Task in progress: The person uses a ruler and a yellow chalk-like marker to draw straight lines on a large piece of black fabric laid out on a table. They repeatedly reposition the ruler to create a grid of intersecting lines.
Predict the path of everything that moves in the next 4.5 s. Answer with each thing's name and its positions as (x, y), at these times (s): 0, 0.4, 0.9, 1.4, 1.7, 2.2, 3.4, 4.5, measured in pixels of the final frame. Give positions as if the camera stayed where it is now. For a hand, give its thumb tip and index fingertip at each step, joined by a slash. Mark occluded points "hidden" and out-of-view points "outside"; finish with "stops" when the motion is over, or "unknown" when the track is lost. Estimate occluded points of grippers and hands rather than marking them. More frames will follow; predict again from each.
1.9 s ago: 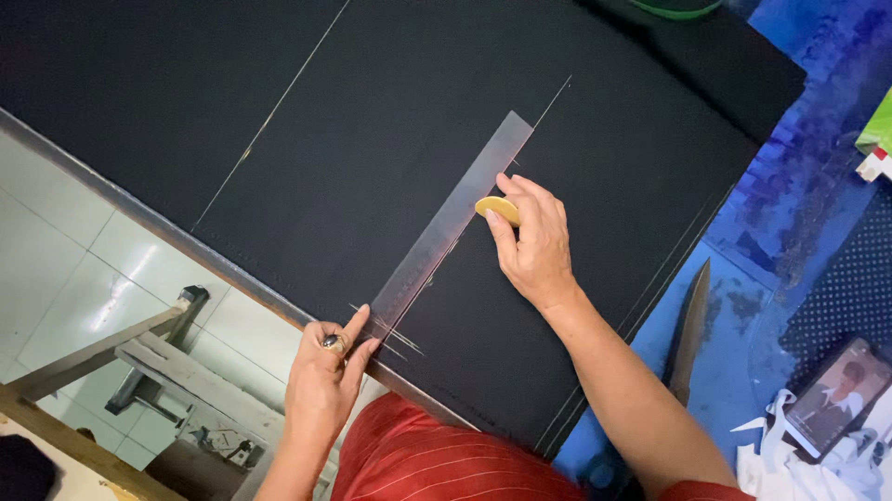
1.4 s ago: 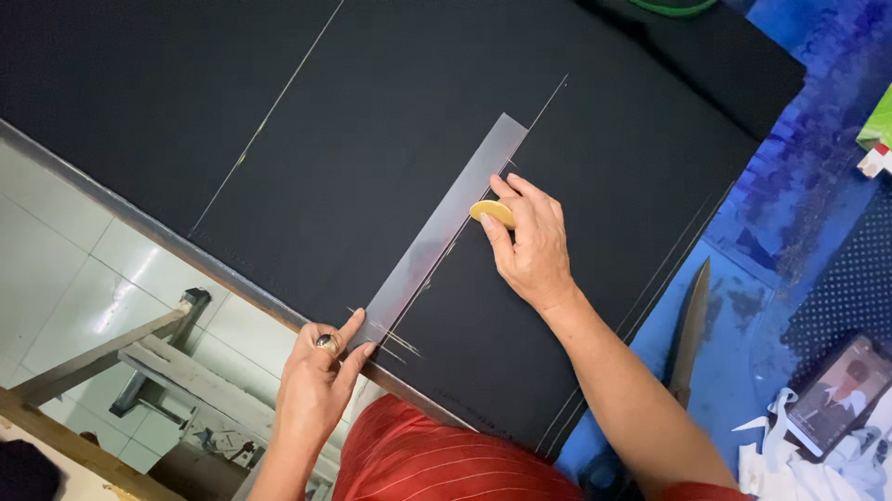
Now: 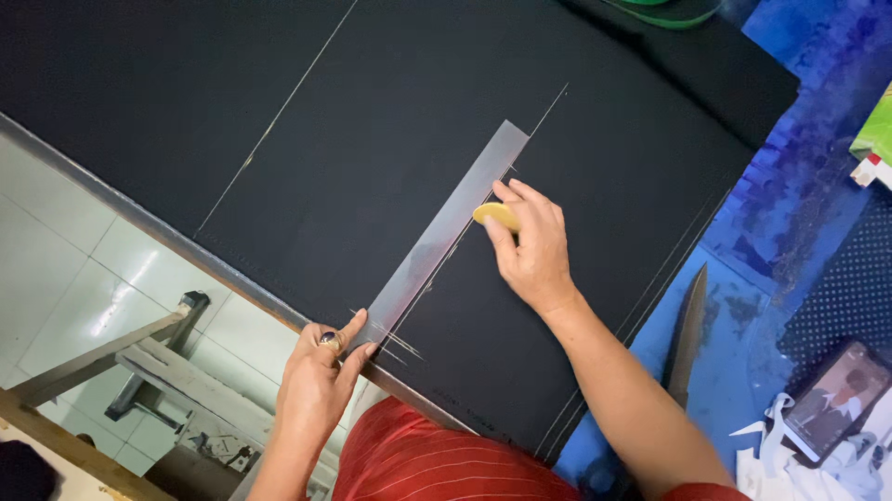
long clear plastic ruler: (374, 326) (370, 328) (369, 327) (360, 340) (361, 335) (360, 337) (359, 343) (353, 336)
yellow tailor's chalk: (496, 216) (545, 125) (553, 149) (473, 226) (470, 227) (469, 230) (494, 229) (471, 242)
left hand: (368, 348)/(361, 314) (365, 349)/(357, 314) (364, 349)/(356, 313) (366, 349)/(361, 315) (366, 354)/(361, 319) (368, 356)/(359, 318) (374, 351)/(362, 318) (361, 346)/(342, 317)
right hand: (495, 217)/(498, 187) (545, 128)/(550, 138) (553, 156)/(552, 153) (470, 230)/(480, 220) (468, 228)/(480, 223) (463, 228)/(476, 225) (491, 236)/(497, 230) (469, 245)/(472, 244)

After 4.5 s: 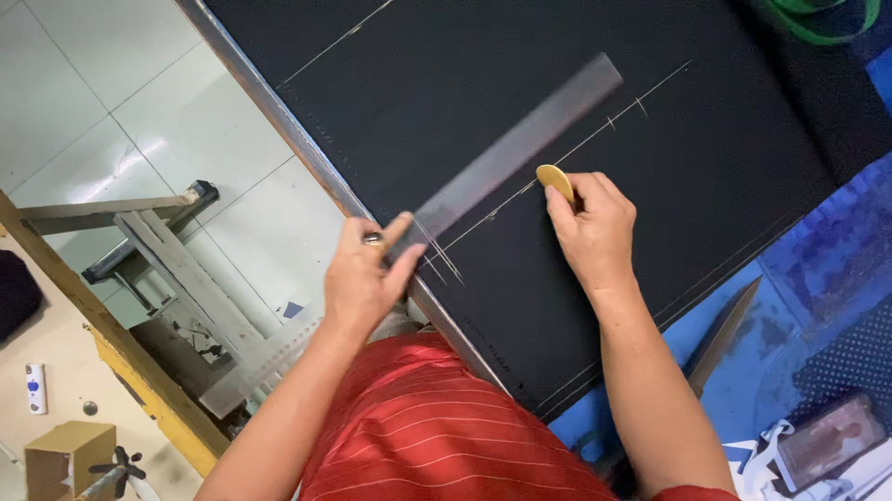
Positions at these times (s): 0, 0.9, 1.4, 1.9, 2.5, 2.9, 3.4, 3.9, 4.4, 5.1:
long clear plastic ruler: (411, 239) (343, 310) (344, 309) (352, 296) (369, 292) (401, 280) (419, 315) (457, 375) (479, 406) (486, 415)
yellow tailor's chalk: (555, 184) (501, 220) (503, 218) (511, 219) (511, 219) (515, 223) (628, 280) (663, 357) (715, 357) (675, 341)
left hand: (417, 251)/(405, 219) (324, 317)/(312, 318) (322, 316)/(310, 318) (365, 307)/(350, 269) (410, 278)/(403, 241) (415, 278)/(408, 248) (436, 311)/(426, 272) (483, 373)/(474, 339) (511, 403)/(505, 365) (515, 417)/(511, 377)
right hand: (552, 186)/(556, 185) (501, 230)/(513, 207) (503, 226)/(516, 189) (509, 226)/(515, 203) (506, 223)/(516, 201) (515, 230)/(525, 193) (621, 285)/(629, 301) (664, 363)/(671, 360) (710, 360)/(715, 365) (672, 343)/(673, 354)

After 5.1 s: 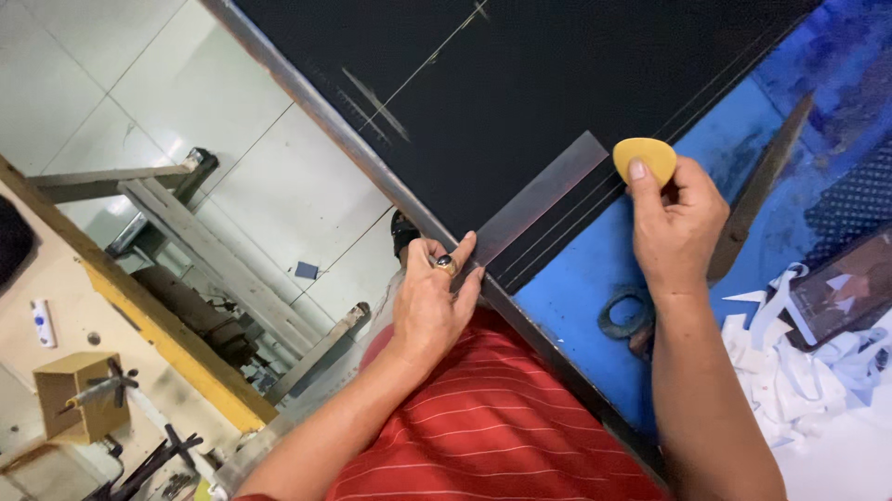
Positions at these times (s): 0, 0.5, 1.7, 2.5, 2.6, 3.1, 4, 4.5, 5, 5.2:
long clear plastic ruler: (449, 276) (452, 277) outside (132, 0) outside outside outside outside outside outside
yellow tailor's chalk: (644, 161) (630, 150) outside outside outside outside outside outside outside outside
left hand: (480, 275)/(473, 236) (484, 278)/(478, 238) outside outside outside outside outside outside outside outside
right hand: (640, 163)/(644, 180) (626, 154)/(631, 154) outside outside outside outside outside outside outside outside

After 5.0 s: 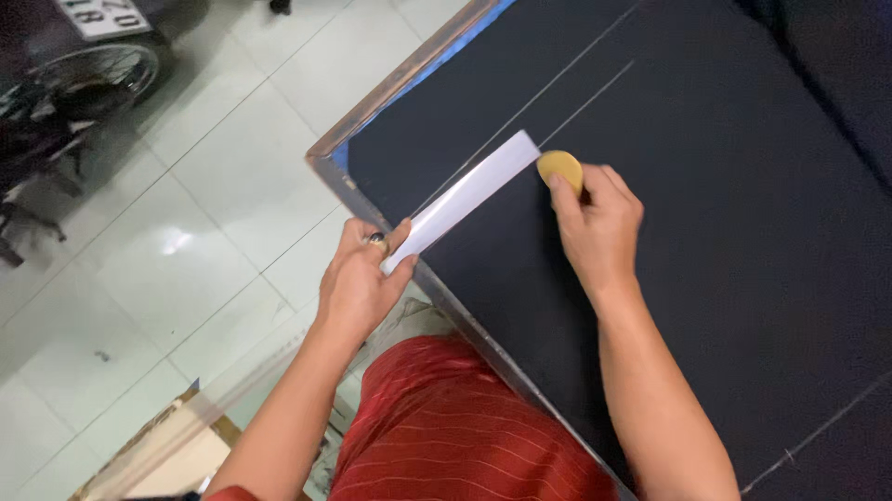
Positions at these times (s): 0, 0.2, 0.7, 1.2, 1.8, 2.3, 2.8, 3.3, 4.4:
long clear plastic ruler: (341, 295) (341, 292) (332, 240) (503, 230) (643, 308) (655, 330) (652, 329) (615, 255) (683, 311)
yellow tailor's chalk: (560, 173) (557, 142) (600, 263) (724, 447) (812, 472) (805, 483) (799, 492) (738, 414) (838, 440)
left hand: (411, 264)/(409, 227) (409, 262)/(407, 226) (369, 220)/(356, 198) (338, 52)/(342, 57) (496, 134)/(434, 89) (510, 143)/(497, 117) (587, 217)/(542, 153) (537, 198)/(437, 93) (639, 266)/(598, 205)
right hand: (558, 179)/(563, 185) (556, 146)/(559, 148) (597, 267)/(599, 285) (720, 457)/(709, 436) (808, 471)/(806, 469) unknown

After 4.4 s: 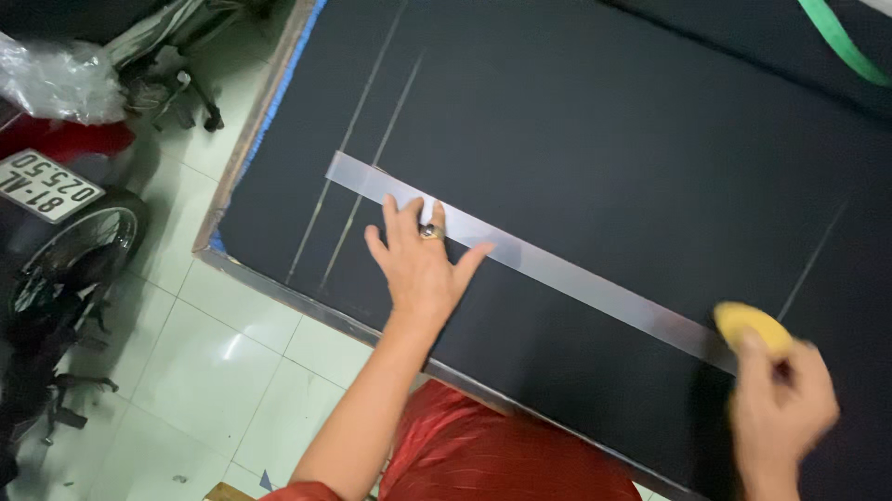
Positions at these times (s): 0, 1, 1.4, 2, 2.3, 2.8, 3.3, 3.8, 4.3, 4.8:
long clear plastic ruler: (546, 269) (533, 268) (557, 272) (607, 292) (584, 281) outside outside outside outside outside
yellow tailor's chalk: (753, 330) (399, 174) (627, 277) outside outside outside outside outside outside outside
left hand: (492, 245)/(436, 208) (487, 249)/(441, 214) (532, 264)/(502, 255) (693, 345)/(666, 334) (523, 244)/(496, 225) (818, 423)/(790, 388) (891, 449)/(871, 423) outside outside outside/(875, 422)
right hand: (748, 334)/(752, 351) (406, 184)/(388, 166) (626, 285)/(609, 271) outside/(879, 386) outside outside outside outside outside outside

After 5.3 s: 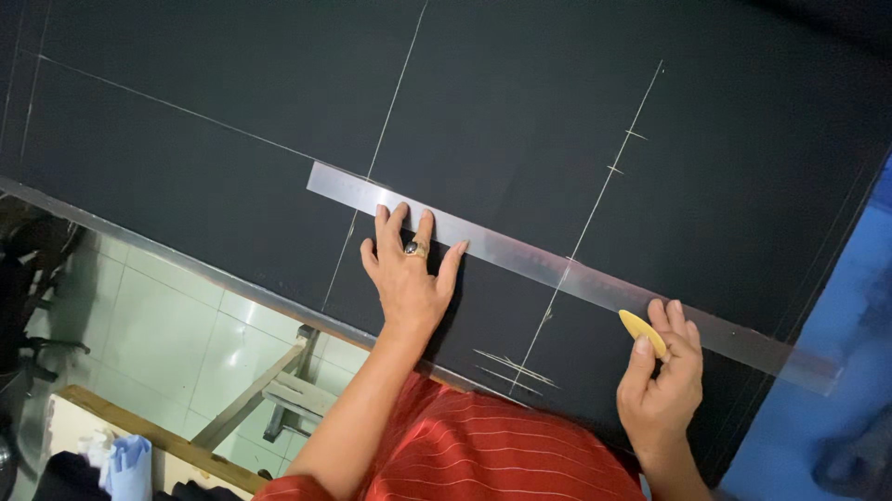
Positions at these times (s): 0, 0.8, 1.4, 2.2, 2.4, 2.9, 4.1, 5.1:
long clear plastic ruler: (560, 273) (548, 267) (553, 266) (561, 273) (555, 269) (551, 267) (550, 270) (596, 291)
yellow tailor's chalk: (643, 334) (654, 334) (684, 305) (400, 163) (368, 158) (386, 173) hidden (715, 374)
left hand: (462, 245)/(429, 217) (483, 256)/(476, 246) (500, 283)/(507, 255) (486, 298)/(496, 275) (483, 293)/(491, 269) (482, 296)/(487, 278) (486, 292)/(505, 258) (520, 267)/(512, 251)
right hand: (645, 342)/(655, 324) (655, 334)/(664, 323) (688, 314)/(696, 304) (407, 163)/(401, 137) (378, 159)/(361, 137) (401, 182)/(389, 177) outside/(868, 357) (720, 382)/(711, 363)

